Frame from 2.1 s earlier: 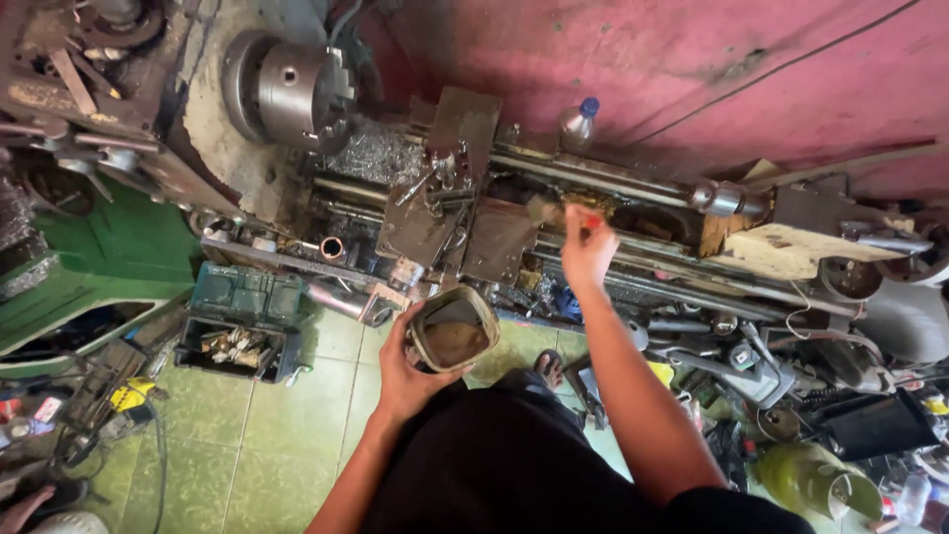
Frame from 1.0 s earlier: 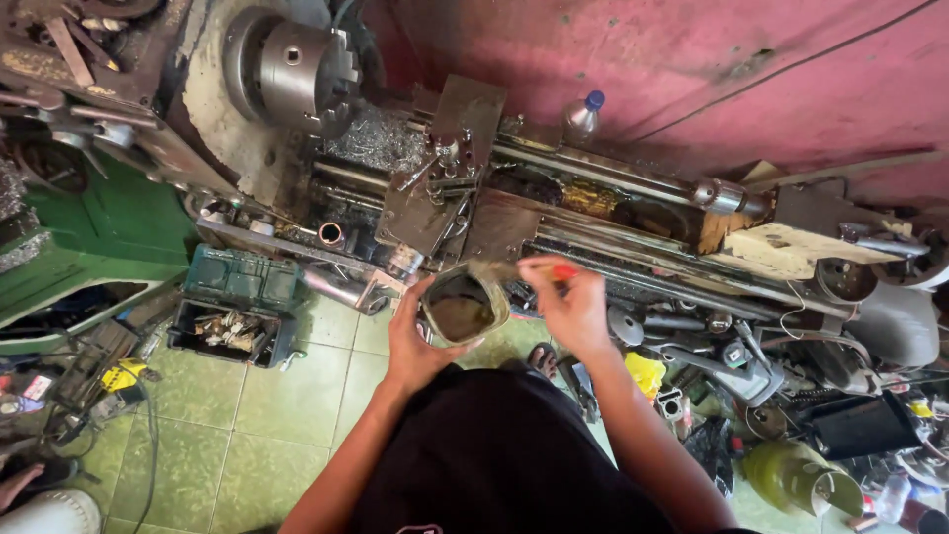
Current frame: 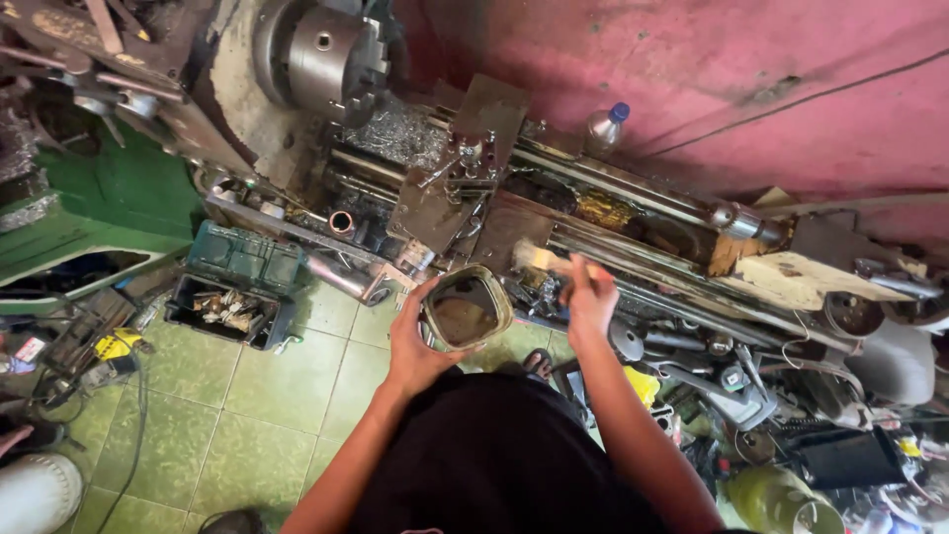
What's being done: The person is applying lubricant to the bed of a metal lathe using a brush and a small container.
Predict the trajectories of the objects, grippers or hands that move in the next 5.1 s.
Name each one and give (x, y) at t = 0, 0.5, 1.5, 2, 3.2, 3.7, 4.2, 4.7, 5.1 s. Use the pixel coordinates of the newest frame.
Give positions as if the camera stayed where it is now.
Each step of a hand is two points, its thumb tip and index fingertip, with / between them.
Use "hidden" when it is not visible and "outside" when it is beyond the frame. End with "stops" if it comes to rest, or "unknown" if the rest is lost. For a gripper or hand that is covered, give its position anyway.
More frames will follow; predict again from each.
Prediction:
square plastic oil container: (467, 309) (465, 313) (469, 318) (446, 328) (439, 315) (483, 318) (509, 315) (528, 333) (508, 358)
paintbrush with red-tipped wooden handle: (558, 264) (532, 240) (558, 224) (546, 192) (529, 219) (547, 180) (552, 167) (542, 182) (565, 151)
left hand: (476, 350)/(436, 277) (478, 355)/(436, 281) (480, 358)/(441, 283) (462, 370)/(419, 296) (454, 354)/(407, 291) (503, 354)/(450, 293) (529, 351)/(475, 291) (551, 366)/(496, 310) (534, 391)/(472, 337)
right hand: (574, 256)/(575, 261) (534, 241)/(531, 239) (559, 218)/(556, 217) (549, 181)/(551, 190) (542, 220)/(535, 215) (547, 180)/(541, 177) (552, 171)/(549, 163) (550, 188)/(542, 177) (559, 148)/(558, 141)

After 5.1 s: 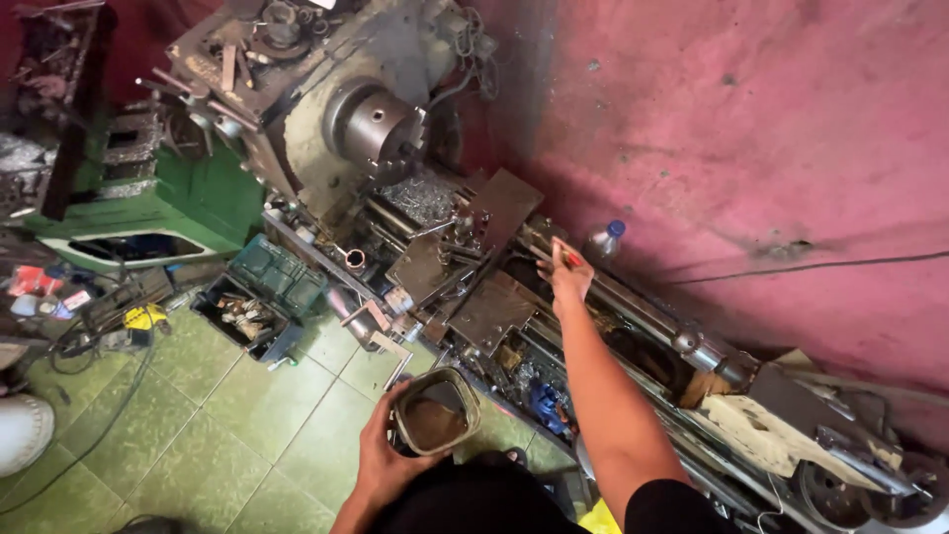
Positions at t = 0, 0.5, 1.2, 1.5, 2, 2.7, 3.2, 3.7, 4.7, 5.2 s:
square plastic oil container: (436, 412) (430, 400) (425, 385) (430, 377) (441, 378) (474, 325) (490, 332) (489, 342) (458, 352) (448, 354)
paintbrush with red-tipped wooden handle: (559, 248) (565, 246) (564, 233) (537, 260) (556, 230) (537, 285) (525, 327) (538, 345) (554, 271) (529, 270)
left hand: (451, 453)/(410, 382) (442, 438)/(407, 369) (437, 422)/(402, 354) (441, 416)/(407, 348) (452, 417)/(421, 347) (472, 364)/(451, 288) (483, 372)/(471, 299) (475, 383)/(471, 306) (449, 392)/(438, 318) (442, 396)/(430, 318)
right hand: (553, 244)/(555, 238) (566, 245)/(571, 241) (566, 232)/(569, 228) (541, 258)/(539, 251) (554, 226)/(566, 231) (546, 282)/(543, 285) (518, 327)/(520, 325) (553, 354)/(552, 356) (559, 292)/(562, 288) (536, 275)/(534, 270)

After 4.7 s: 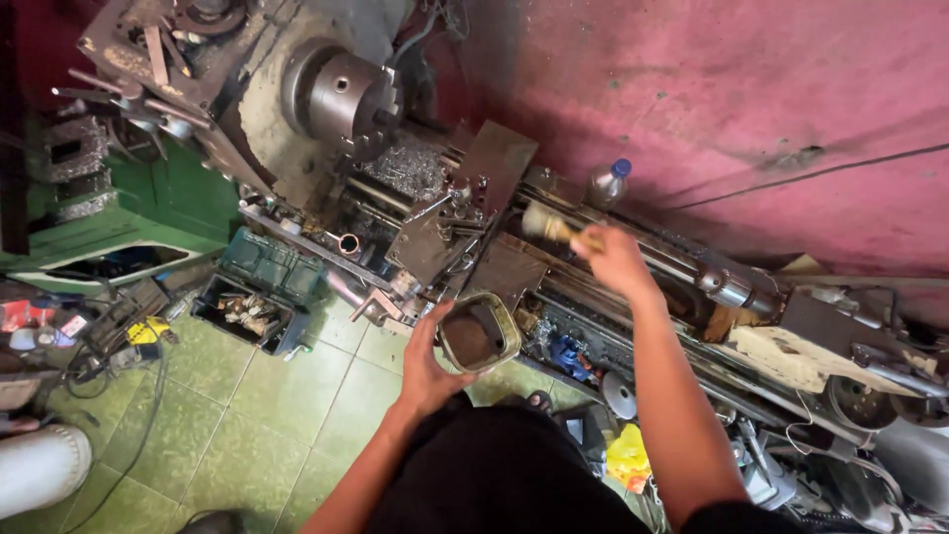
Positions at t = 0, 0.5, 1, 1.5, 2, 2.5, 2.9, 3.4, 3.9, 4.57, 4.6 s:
square plastic oil container: (477, 334) (468, 338) (460, 341) (459, 344) (459, 341) (434, 349) (388, 346) (391, 343) (401, 324) (367, 310) (367, 309)
paintbrush with red-tipped wooden handle: (564, 231) (534, 230) (528, 231) (529, 203) (549, 207) (522, 239) (487, 291) (481, 302) (475, 316) (478, 291) (477, 295)
left hand: (475, 375)/(452, 303) (469, 381)/(443, 304) (462, 383)/(433, 309) (461, 386)/(433, 312) (455, 381)/(438, 307) (436, 390)/(414, 313) (404, 391)/(358, 315) (408, 389)/(360, 314) (419, 371)/(369, 295) (391, 352)/(328, 286) (391, 351)/(328, 286)
right hand: (572, 253)/(574, 247) (542, 235)/(539, 229) (530, 238)/(525, 238) (532, 223)/(531, 223) (551, 228)/(553, 222) (532, 251)/(532, 242) (498, 305)/(497, 298) (484, 312)/(480, 307) (469, 331)/(465, 323) (493, 321)/(477, 297) (493, 326)/(476, 306)

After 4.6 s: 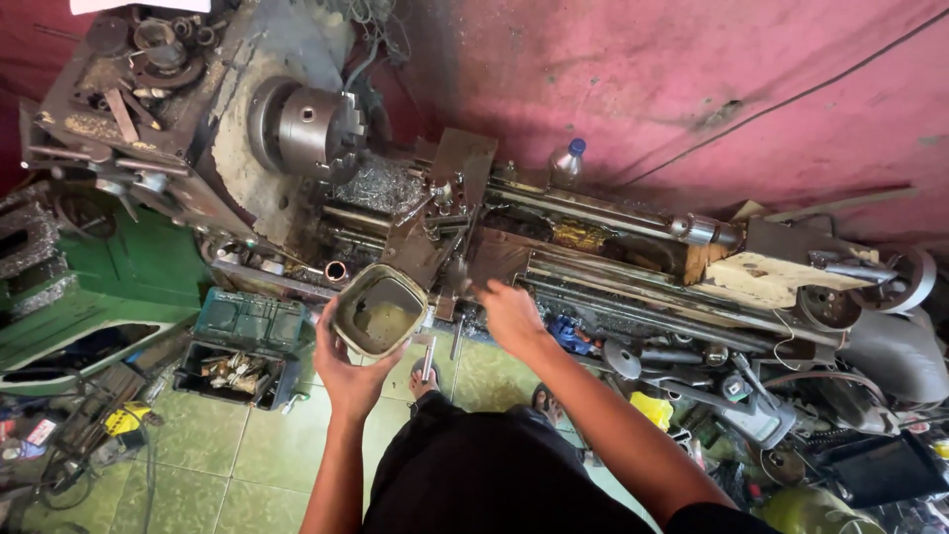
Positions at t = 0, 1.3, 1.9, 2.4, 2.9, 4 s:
square plastic oil container: (380, 311) (399, 317) (389, 325) (396, 323) (394, 324) (404, 324)
paintbrush with red-tipped wooden handle: (473, 288) (480, 304) (491, 317) (472, 308) (469, 320) (466, 319)
left hand: (410, 347)/(338, 297) (427, 355)/(357, 299) (418, 360)/(346, 311) (426, 360)/(353, 307) (422, 359)/(351, 309) (434, 358)/(364, 304)
right hand: (494, 313)/(474, 298) (487, 318)/(483, 308) (497, 335)/(493, 321) (471, 320)/(470, 319) (477, 321)/(478, 339) (473, 327)/(465, 339)

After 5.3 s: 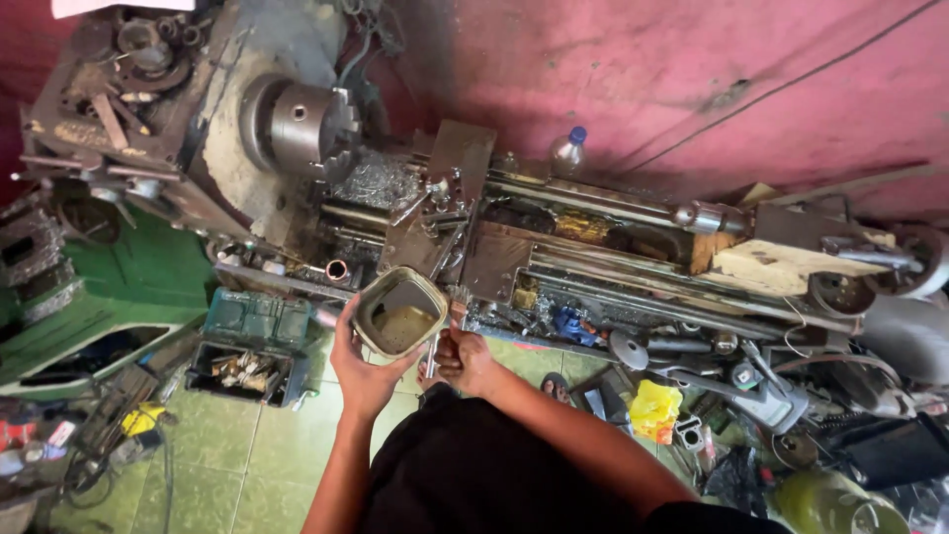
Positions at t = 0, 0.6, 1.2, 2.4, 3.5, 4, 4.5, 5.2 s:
square plastic oil container: (399, 314) (411, 308) (416, 307) (409, 312) (473, 317) (446, 332) (441, 327) (442, 326)
paintbrush with red-tipped wooden handle: (457, 316) (511, 265) (508, 236) (494, 259) (536, 300) (490, 241) (512, 209) (500, 221)
left hand: (426, 351)/(357, 295) (440, 346)/(375, 286) (442, 344)/(376, 289) (438, 347)/(369, 296) (475, 360)/(442, 291) (459, 372)/(412, 309) (457, 365)/(408, 305) (457, 365)/(408, 301)
right hand: (453, 322)/(448, 335) (514, 283)/(507, 287) (506, 245)/(505, 252) (501, 267)/(498, 263) (558, 307)/(548, 302) (494, 248)/(501, 246) (519, 219)/(519, 216) (514, 229)/(507, 220)

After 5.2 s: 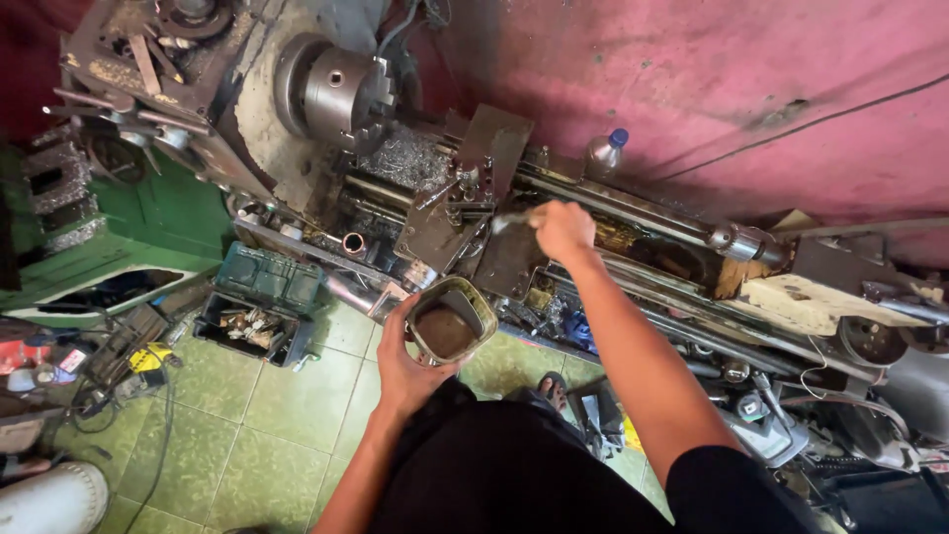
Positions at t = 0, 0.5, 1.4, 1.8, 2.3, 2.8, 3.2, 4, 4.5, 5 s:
square plastic oil container: (449, 322) (448, 318) (458, 303) (455, 303) (449, 303) (441, 308) (443, 305) (423, 317) (430, 318) (440, 316)
paintbrush with red-tipped wooden handle: (522, 220) (527, 218) (546, 169) (531, 209) (537, 161) (564, 134) (530, 203) (548, 121) (549, 142) (544, 161)
left hand: (459, 364)/(419, 293) (458, 360)/(417, 292) (469, 346)/(426, 276) (468, 346)/(423, 278) (465, 337)/(417, 279) (456, 341)/(408, 284) (457, 340)/(412, 281) (442, 353)/(388, 292) (445, 353)/(396, 292) (456, 353)/(406, 290)
right hand: (535, 230)/(529, 219) (539, 218)/(531, 214) (560, 178)/(555, 171) (534, 215)/(534, 209) (552, 175)/(541, 170) (570, 149)/(569, 139) (539, 203)/(525, 200) (551, 136)/(555, 133) (564, 152)/(554, 146) (557, 169)/(547, 162)

